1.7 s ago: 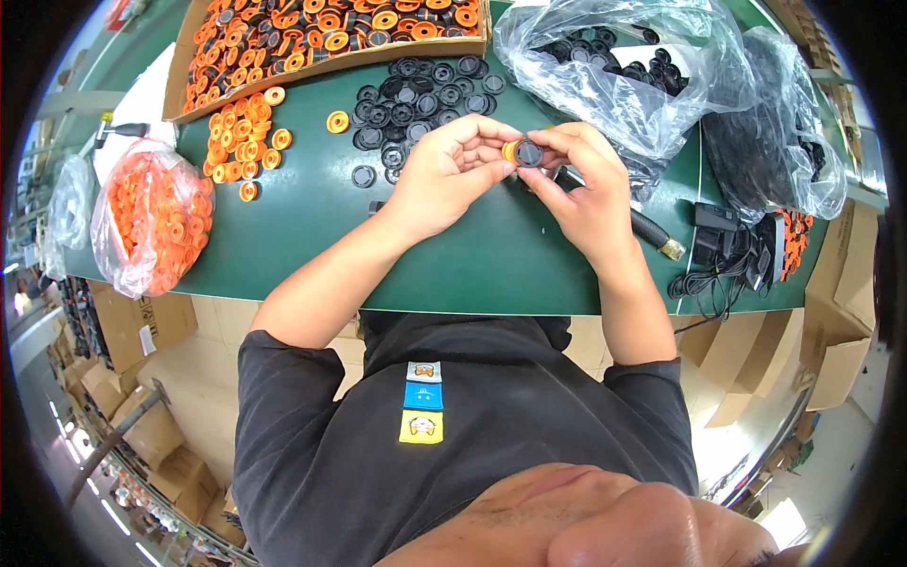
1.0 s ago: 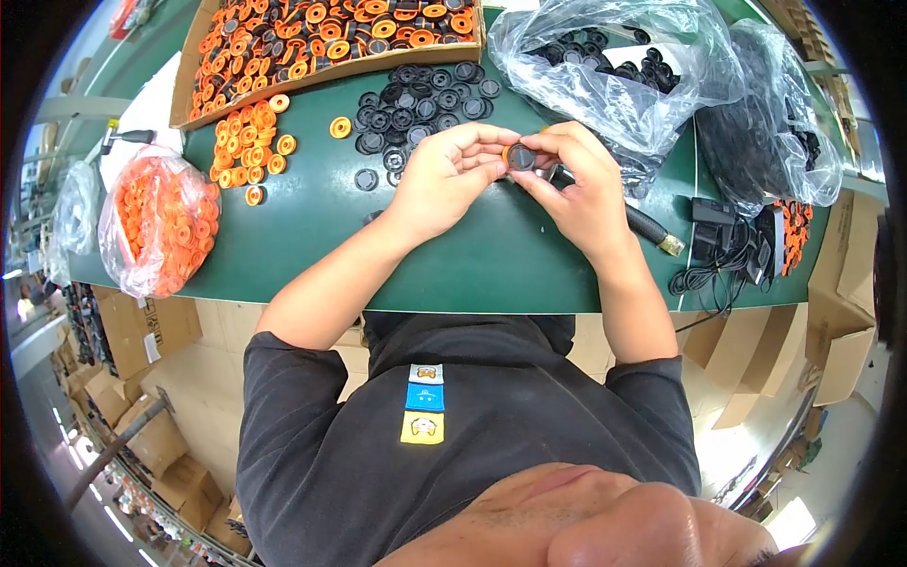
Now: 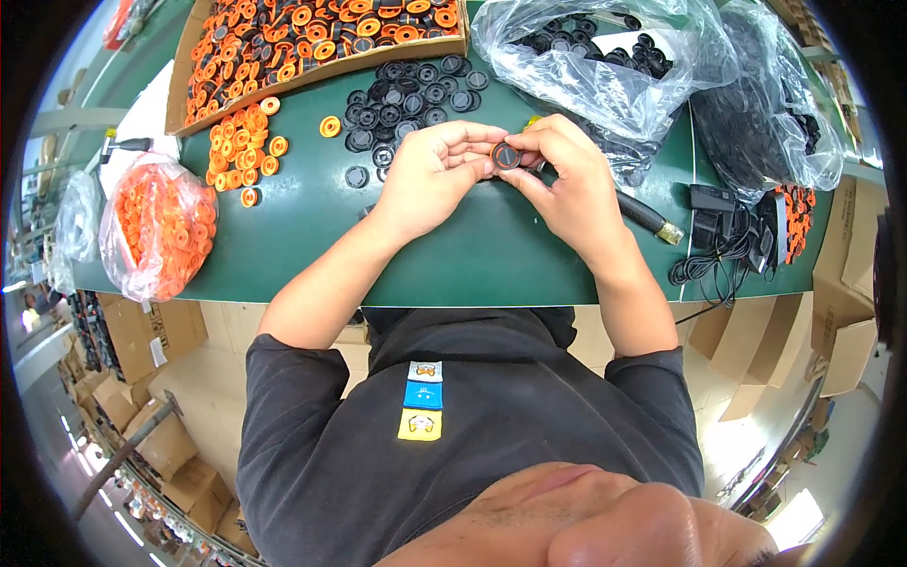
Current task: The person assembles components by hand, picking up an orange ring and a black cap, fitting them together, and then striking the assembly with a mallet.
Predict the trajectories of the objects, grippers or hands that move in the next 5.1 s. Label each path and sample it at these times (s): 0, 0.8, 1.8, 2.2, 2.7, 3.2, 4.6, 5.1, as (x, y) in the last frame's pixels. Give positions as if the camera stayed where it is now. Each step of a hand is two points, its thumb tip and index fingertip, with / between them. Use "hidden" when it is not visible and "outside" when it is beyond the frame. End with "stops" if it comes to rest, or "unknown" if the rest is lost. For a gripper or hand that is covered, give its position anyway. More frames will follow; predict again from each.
orange ring: (496, 155) (495, 146) (504, 147) (496, 144) (494, 175) stops
black cap: (506, 156) (498, 157) (505, 153) (495, 146) (495, 173) stops
black and yellow mallet: (621, 204) (621, 204) (621, 204) (621, 204) (583, 170) (554, 182) (537, 203) (550, 192)
left hand: (485, 160)/(500, 134) (489, 157)/(495, 130) (489, 159)/(497, 135) (489, 149)/(497, 131) (483, 150)/(494, 139) (458, 118)/(467, 107) (455, 111)/(465, 100) (452, 111)/(462, 100)
right hand: (508, 172)/(513, 144) (499, 176)/(507, 142) (503, 167)/(503, 145) (546, 131)/(541, 109) (595, 189)/(609, 178) (581, 213)/(592, 212) (565, 228)/(576, 224) (576, 220)/(584, 219)

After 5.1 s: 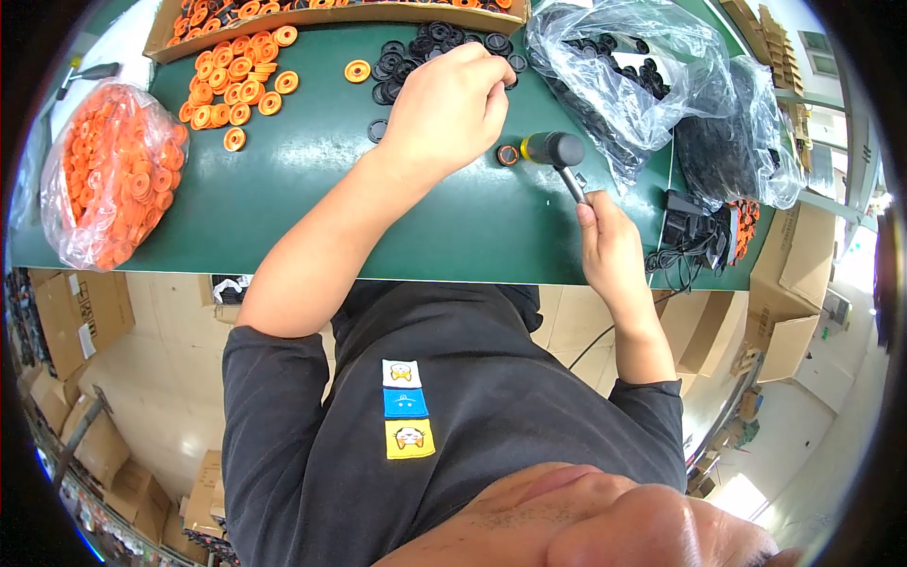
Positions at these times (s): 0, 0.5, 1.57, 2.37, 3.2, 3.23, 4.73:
orange ring: (506, 156) (506, 156) (513, 128) (528, 37) hidden hidden hidden
black cap: (506, 155) (506, 155) (512, 124) (518, 34) hidden hidden hidden
black and yellow mallet: (568, 179) (558, 176) (629, 184) stops
black cap: (402, 168) (402, 168) (402, 168) (402, 168) (402, 168) (402, 168) (537, 150)
left hand: (497, 86)/(507, 78) (493, 86)/(504, 75) (502, 139)/(529, 116) (515, 58)/(531, 17) (375, 172)/(363, 139) (382, 174)/(372, 141) (520, 148)/(524, 117)
right hand: (580, 208)/(584, 208) (568, 201)/(574, 201) (558, 115)/(562, 128) (507, 158)/(511, 148) (479, 196)/(475, 181) (475, 199)/(469, 183) (514, 159)/(521, 128)

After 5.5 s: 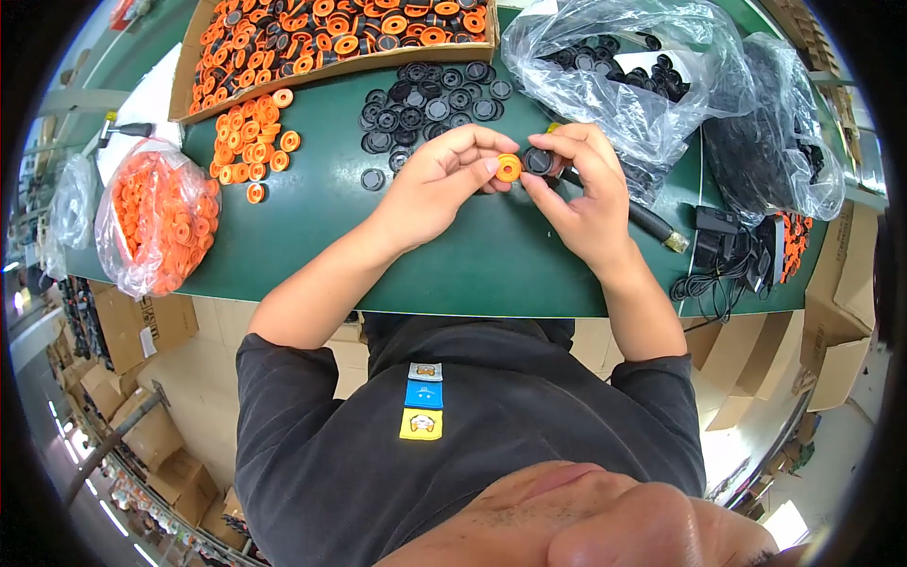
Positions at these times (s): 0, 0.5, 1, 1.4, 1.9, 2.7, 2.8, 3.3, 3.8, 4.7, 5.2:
black cap: (537, 160) (529, 164) (525, 165) (519, 169) (517, 174) stops
left hand: (497, 162)/(514, 150) (500, 164)/(516, 146) (503, 178)/(518, 147) stops
right hand: (528, 177)/(530, 140) (524, 180)/(522, 143) (521, 183)/(520, 145) (519, 186)/(520, 150) (517, 190)/(517, 155) (515, 193)/(521, 161) (514, 194)/(522, 160) (508, 198)/(517, 165) (506, 196)/(515, 162) (515, 186)/(518, 165) (514, 188)/(511, 170)

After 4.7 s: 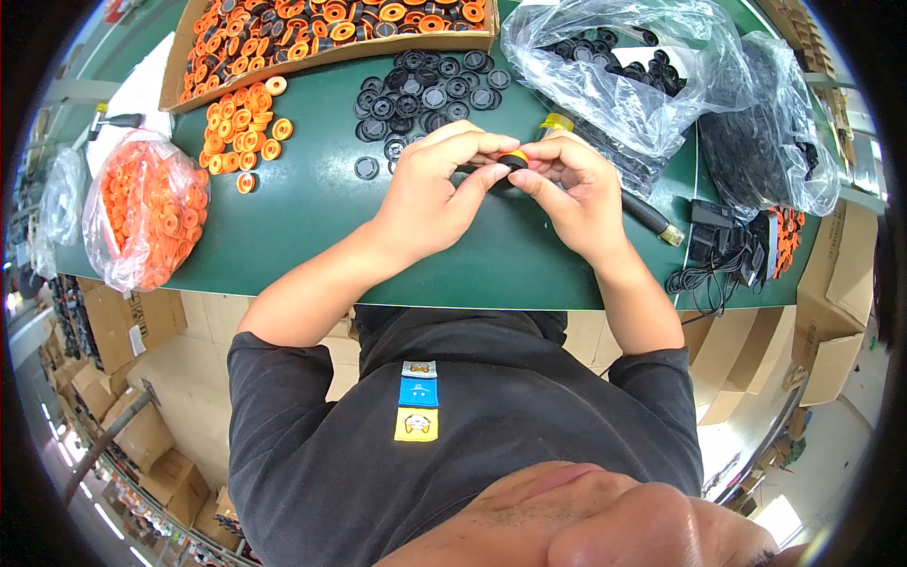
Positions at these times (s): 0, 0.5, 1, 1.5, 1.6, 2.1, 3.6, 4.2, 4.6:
black and yellow mallet: (625, 201) (625, 201) (625, 201) (625, 201) (625, 201) (625, 201) (625, 201) (625, 201) (585, 174)
orange ring: (514, 155) (512, 158) (512, 151) (510, 151) (510, 151) (511, 153) (510, 164) (518, 159) (507, 193)
black cap: (512, 163) (510, 166) (511, 163) (509, 160) (510, 161) (511, 163) (507, 167) (518, 158) (506, 191)
left hand: (498, 171)/(514, 144) (500, 171)/(510, 151) (502, 161)/(506, 144) (500, 161)/(505, 144) (502, 162)/(505, 144) (503, 165)/(505, 148) (501, 152)/(502, 145) (508, 160)/(519, 138) (493, 186)/(507, 176)
right hand: (512, 176)/(516, 154) (511, 178)/(508, 160) (530, 155)/(505, 149) (513, 181)/(514, 135) (512, 186)/(511, 139) (516, 175)/(506, 145) (524, 155)/(508, 149) (532, 153)/(525, 136) (592, 190)/(604, 173)

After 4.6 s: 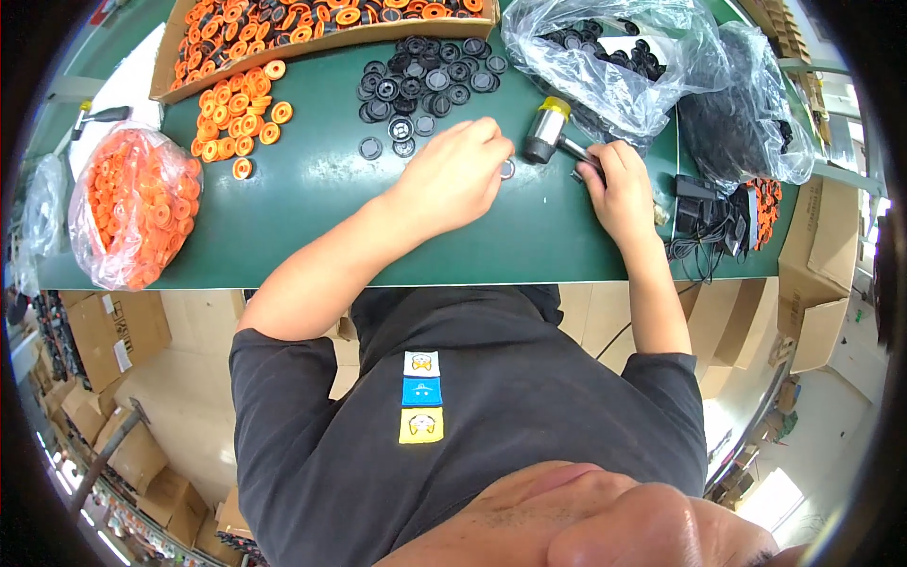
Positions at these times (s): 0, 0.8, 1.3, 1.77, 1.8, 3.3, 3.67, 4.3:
black and yellow mallet: (578, 152) (554, 178) (546, 181) (565, 186) (561, 190) (585, 165) (596, 172) (596, 172)
orange ring: (507, 170) (493, 167) (493, 167) (493, 167) (493, 167) (527, 142) (519, 131) (518, 140)
black cap: (506, 169) hidden hidden (497, 163) (497, 163) (525, 138) (522, 126) (522, 136)
left hand: (491, 166)/(504, 156) (482, 119)/(485, 102) (476, 112)/(479, 96) (473, 108)/(474, 94) (472, 108)/(474, 94) (512, 148)/(529, 115) (501, 141)/(512, 113) (502, 146)/(525, 124)
right hand: (582, 169)/(592, 153) (573, 205)/(579, 198) (565, 208)/(564, 191) (570, 217)/(570, 196) (570, 218)/(570, 197) (560, 170)/(570, 136) (518, 138)/(523, 120) (517, 146)/(524, 125)

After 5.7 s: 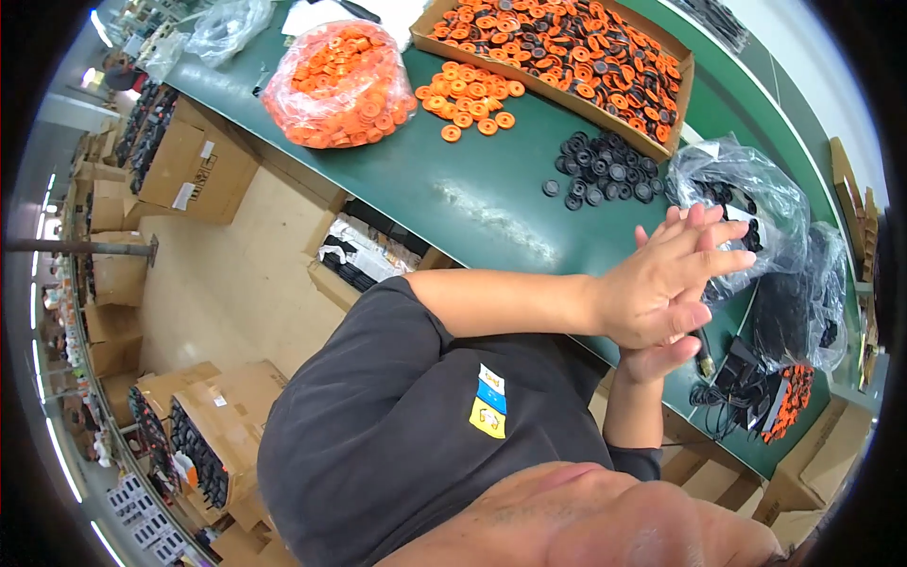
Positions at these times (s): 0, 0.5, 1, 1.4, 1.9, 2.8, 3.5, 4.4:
black cap: (550, 187) (550, 187) (550, 187) (552, 187) (582, 231) (640, 232) (654, 235) (644, 236)
orange ring: hidden hidden hidden (582, 120) (582, 120) (568, 117) (645, 222) (641, 227)
bunch of orange rings: (472, 109) (472, 109) (473, 112) (529, 147) (511, 158) stops
left hand: (702, 319)/(743, 261) (627, 304)/(676, 213) (473, 122)/(446, 81) (525, 171)/(523, 134) (499, 196)/(481, 147) (552, 109)/(554, 105) (625, 233)/(641, 219) (624, 241)/(639, 227)
right hand: (694, 343)/(689, 201) (592, 333)/(612, 226) (590, 302)/(585, 288) (557, 214)/(554, 196) (583, 256)/(584, 239) (629, 244)/(637, 215) (640, 247)/(656, 221) (634, 249)/(649, 224)

